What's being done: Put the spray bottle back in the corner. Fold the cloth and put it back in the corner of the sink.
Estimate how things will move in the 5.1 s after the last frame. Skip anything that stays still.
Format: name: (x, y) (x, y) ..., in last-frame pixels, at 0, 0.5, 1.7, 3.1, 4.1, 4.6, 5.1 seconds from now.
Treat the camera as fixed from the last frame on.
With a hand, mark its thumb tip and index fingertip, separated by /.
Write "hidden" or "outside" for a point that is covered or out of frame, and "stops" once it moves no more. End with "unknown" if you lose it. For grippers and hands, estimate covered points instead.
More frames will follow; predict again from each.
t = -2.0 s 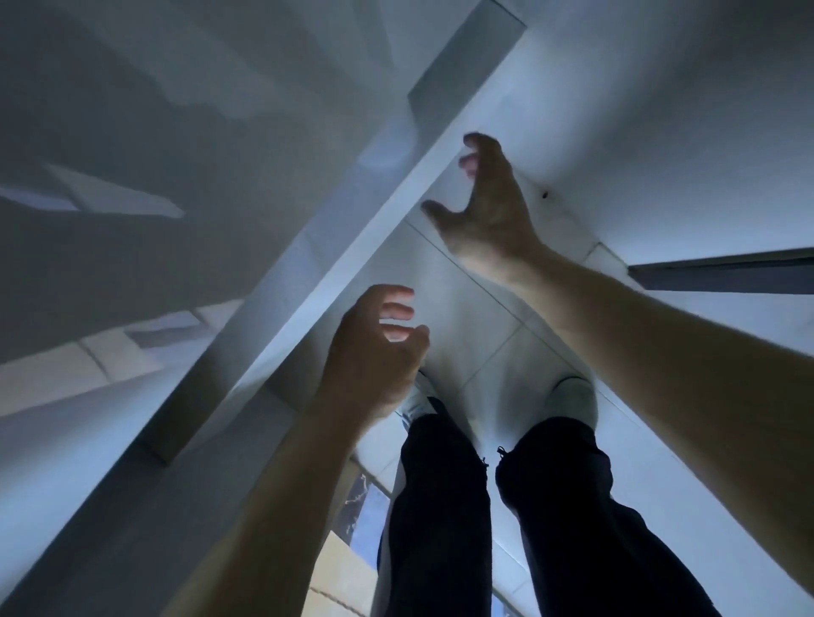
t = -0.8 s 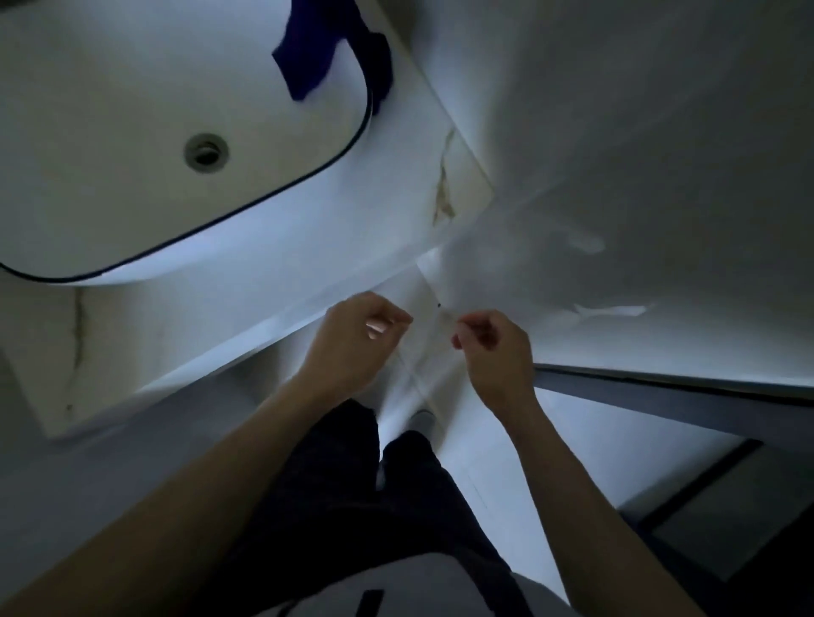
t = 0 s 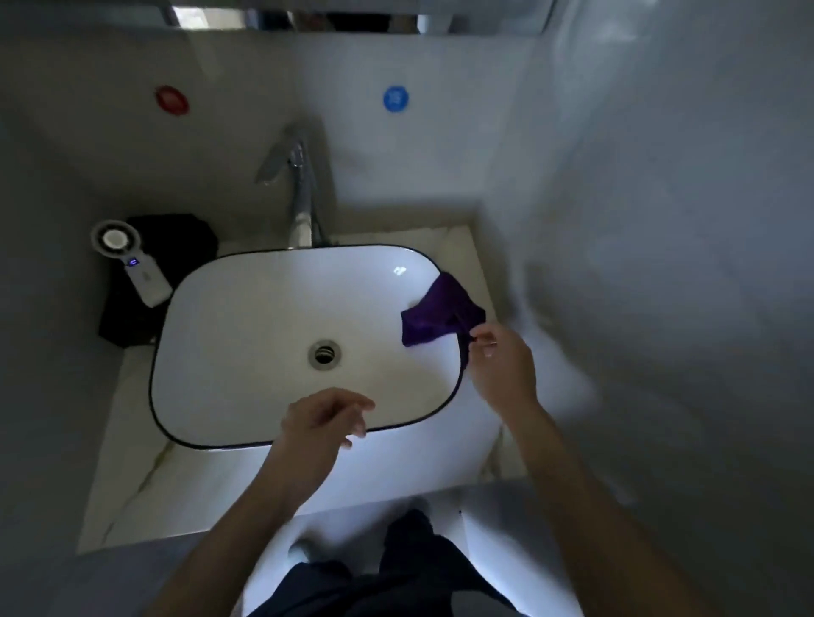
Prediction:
purple cloth: (443, 312) (460, 316) (426, 318) (379, 284) (253, 161) (232, 137) outside
left hand: (349, 410)/(370, 410) (337, 402)/(352, 394) (340, 284)/(356, 306) (326, 273)/(356, 294) outside outside unknown
right hand: (474, 346)/(469, 333) (479, 277)/(483, 294) (467, 177)/(465, 156) (354, 154)/(332, 125) (499, 136)/(475, 116) outside unknown

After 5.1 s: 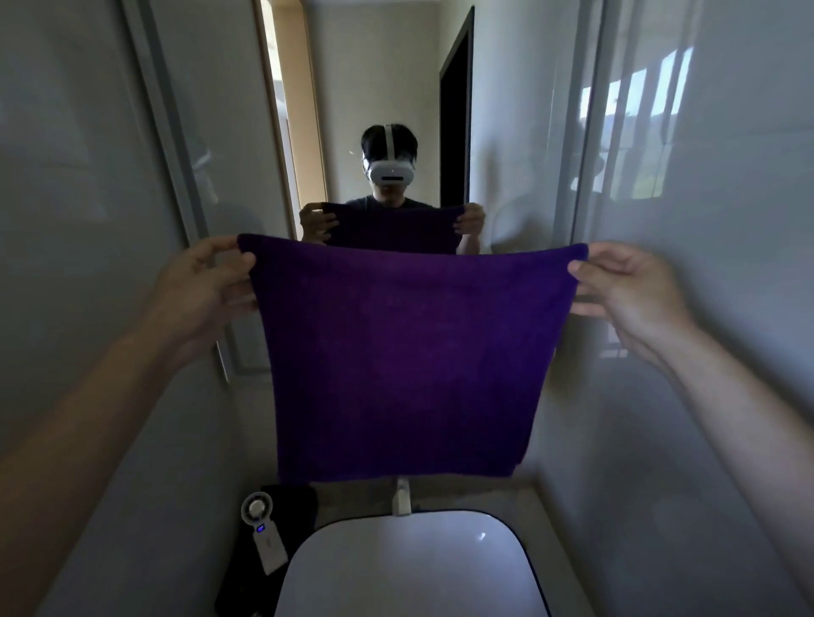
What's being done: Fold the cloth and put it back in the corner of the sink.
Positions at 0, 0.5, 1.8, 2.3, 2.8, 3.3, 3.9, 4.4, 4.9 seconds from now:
purple cloth: (404, 363) (435, 437) (456, 437) (406, 423) (405, 431) (391, 478) (405, 488) (366, 518) (273, 596)
left hand: (251, 258)/(255, 240) (367, 318)/(388, 309) (426, 301)/(435, 287) (363, 309)/(364, 292) (375, 324)/(377, 315) (371, 346)/(390, 355) (379, 442)/(371, 381) (334, 456)/(333, 430) (225, 572)/(228, 545)
right hand: (566, 270)/(564, 260) (506, 332)/(514, 327) (517, 277)/(488, 258) (469, 382)/(463, 372) (478, 314)/(451, 314) (413, 435)/(389, 399) (457, 428)/(447, 422) (413, 490)/(419, 434) (322, 526)/(327, 521)

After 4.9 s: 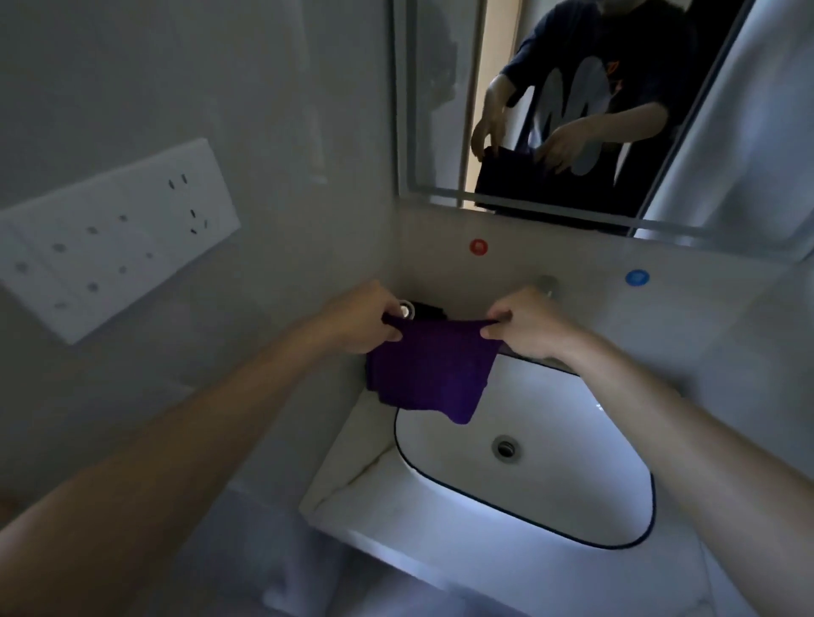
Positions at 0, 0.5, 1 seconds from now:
purple cloth: (430, 365) (374, 371) (355, 446)
left hand: (398, 334)/(399, 317) (334, 368)/(338, 355) (313, 497)/(326, 464)
right hand: (480, 331)/(483, 329) (410, 354)/(403, 337) (370, 509)/(370, 444)

